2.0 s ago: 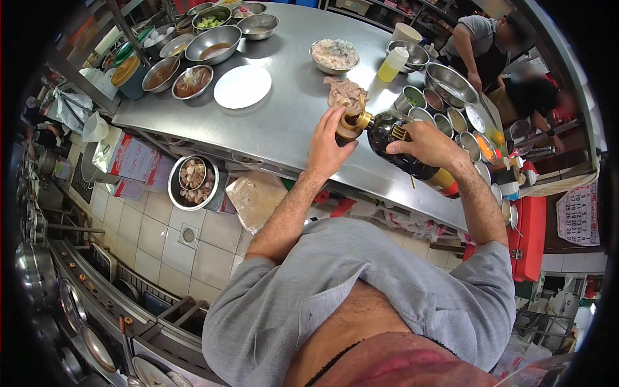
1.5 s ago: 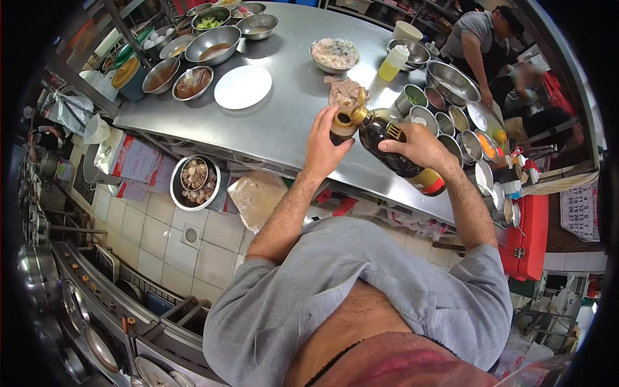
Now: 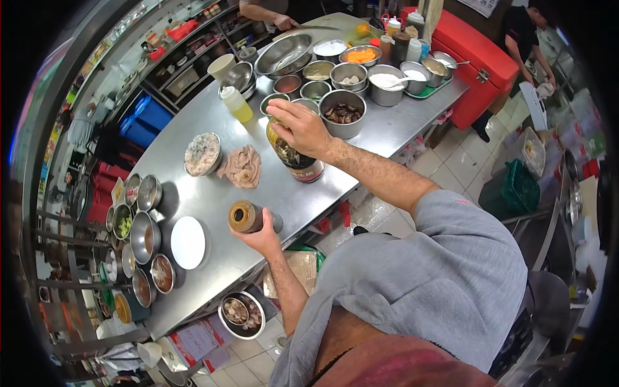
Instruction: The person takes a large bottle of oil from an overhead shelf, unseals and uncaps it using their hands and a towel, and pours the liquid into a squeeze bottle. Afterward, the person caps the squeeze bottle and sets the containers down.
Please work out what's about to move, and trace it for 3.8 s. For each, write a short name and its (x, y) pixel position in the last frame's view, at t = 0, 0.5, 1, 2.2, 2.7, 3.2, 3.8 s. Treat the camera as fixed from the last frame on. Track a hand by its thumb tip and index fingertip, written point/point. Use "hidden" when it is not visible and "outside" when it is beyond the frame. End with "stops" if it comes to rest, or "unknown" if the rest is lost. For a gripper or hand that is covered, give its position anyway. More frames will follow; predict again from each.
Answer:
brown squeeze bottle: (249, 218) (263, 218) (388, 161) (235, 189) (246, 178) (349, 131) (504, 98)
translucent amber squeeze bottle cap: hidden hidden hidden (235, 172) (268, 149) (345, 104) (497, 96)
left hand: (265, 209)/(233, 215) (275, 209)/(242, 213) (374, 173)/(332, 171) (279, 196)/(243, 196) (285, 197)/(248, 192) (358, 166)/(321, 149) (487, 126)/(469, 98)
right hand: (276, 123)/(272, 108) (289, 134)/(280, 112) (389, 125)/(380, 115) (248, 154)/(239, 159) (244, 166)/(233, 169) (358, 125)/(328, 117) (493, 109)/(487, 100)

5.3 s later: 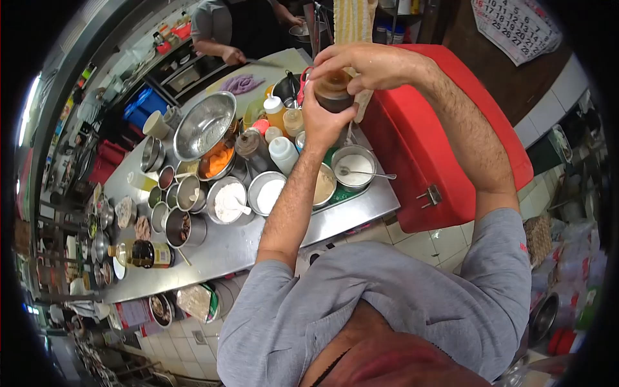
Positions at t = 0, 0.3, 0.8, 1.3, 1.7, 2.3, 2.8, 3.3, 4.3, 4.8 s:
large dark oil bottle with gold cap: (143, 253) (143, 253) (143, 253) (143, 253) (143, 253) (143, 253) (138, 257) (138, 263) (114, 248) (110, 250)
brown squeeze bottle: (334, 93) (333, 92) (334, 106) (329, 119) (333, 124) (326, 128) stops
translucent amber squeeze bottle cap: (334, 79) (330, 82) (329, 99) (329, 105) (328, 109) (328, 115) stops
pink towel: (142, 228) (142, 228) (142, 228) (142, 228) (142, 228) (142, 228) (142, 228) (142, 228) (140, 279) (152, 258)
left hand: (357, 106)/(324, 76) (356, 104)/(323, 79) (351, 113)/(320, 97) (348, 123)/(316, 112) (352, 151)/(307, 131) (214, 315)/(202, 308) (208, 337)/(202, 337) (139, 257)/(134, 255) (142, 283)/(137, 277) (155, 266)/(147, 258)
right hand: (332, 93)/(316, 71) (340, 85)/(328, 69) (343, 103)/(325, 97) (321, 116)/(325, 107) (317, 118)/(323, 111) (176, 261)/(170, 252) (131, 272)/(132, 258) (135, 273)/(137, 257) (116, 247)/(123, 236) (99, 238)/(97, 231)

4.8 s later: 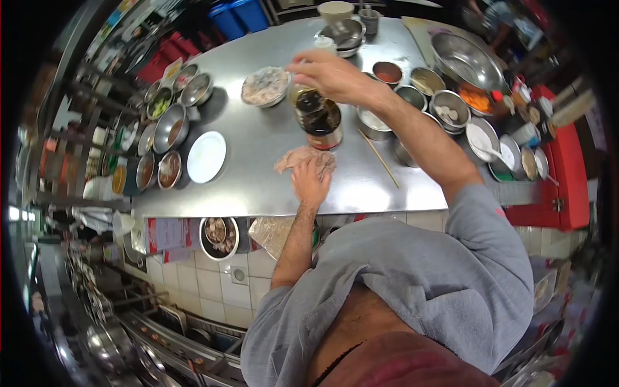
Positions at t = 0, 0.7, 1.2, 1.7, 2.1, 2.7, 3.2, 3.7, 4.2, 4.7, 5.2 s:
large dark oil bottle with gold cap: (317, 114) (320, 109) (352, 126) (522, 226) (529, 244) (494, 248) (489, 218) (486, 214) (483, 210) (476, 229) (431, 242)
pink towel: (305, 161) (307, 161) (303, 163) (301, 159) (304, 162) (303, 162) (306, 163) (318, 168) (318, 176) stops
left hand: (328, 173)/(318, 157) (329, 172)/(316, 157) (329, 174)/(315, 159) (330, 167)/(311, 158) (338, 167)/(318, 159) (340, 169)/(317, 155) (344, 171)/(322, 158) (360, 187)/(341, 179) (375, 207)/(352, 207) (374, 282)/(359, 284) (338, 317)/(329, 318)
right hand: (301, 80)/(296, 67) (315, 116)/(331, 105) (335, 132)/(345, 127) (517, 236)/(519, 229) (529, 242)/(528, 240) (496, 241)/(494, 241) (486, 215)/(489, 215) (485, 204)/(484, 204) (487, 210)/(488, 207) (478, 226)/(477, 219) (435, 248)/(434, 242)

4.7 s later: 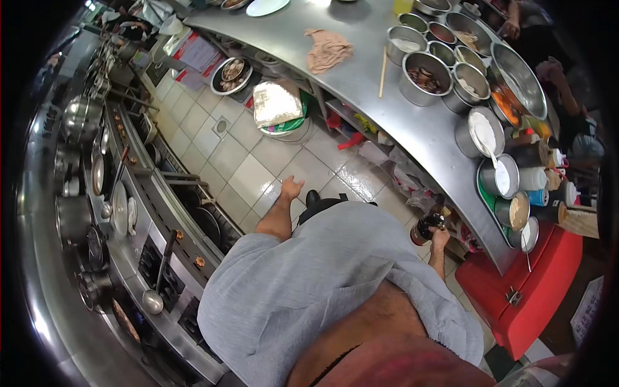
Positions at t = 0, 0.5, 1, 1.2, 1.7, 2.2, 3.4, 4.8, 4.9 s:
large dark oil bottle with gold cap: (427, 228) (378, 191) (328, 150) (332, 168) (386, 269) (403, 283) (408, 248) (410, 238) (403, 239)
narrow rectangular metal tray: hidden hidden (395, 280) (395, 280) (395, 280) (395, 280) (397, 276) (411, 278) (411, 277)
left hand: (304, 181)/(293, 175) (254, 185)/(248, 184) (285, 175)/(286, 170) (310, 176)/(312, 170) (346, 236)/(356, 230) (390, 286)/(390, 285) (400, 250)/(400, 246) (400, 250)/(399, 247) (395, 252)/(394, 248)
right hand: (430, 228)/(434, 222) (377, 199)/(380, 194) (320, 166)/(327, 163) (321, 182)/(327, 180) (374, 264)/(374, 265) (396, 290)/(396, 286) (393, 278)/(394, 279) (410, 285)/(407, 285) (411, 285)/(409, 283)

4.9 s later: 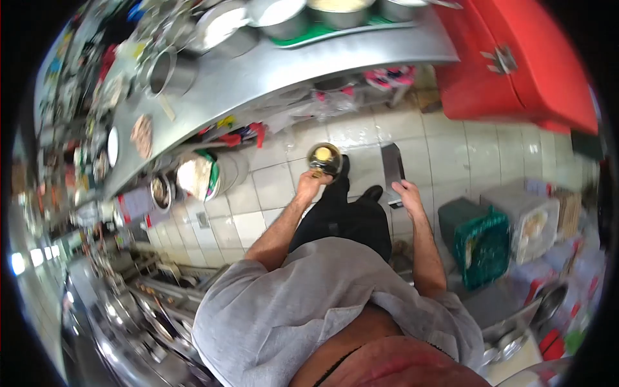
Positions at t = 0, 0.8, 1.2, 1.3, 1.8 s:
large dark oil bottle with gold cap: (325, 160) (224, 171) (200, 153) (196, 151) (206, 138)
narrow rectangular metal tray: (393, 174) (354, 161) (254, 146) (242, 136) (250, 79)
left hand: (330, 178)/(328, 175) (229, 168)/(232, 165) (203, 151)/(207, 151) (197, 147)/(203, 147) (203, 132)/(204, 130)
right hand: (392, 184)/(396, 182) (349, 176)/(356, 174) (241, 175)/(253, 174) (226, 165)/(236, 164) (240, 107)/(247, 102)

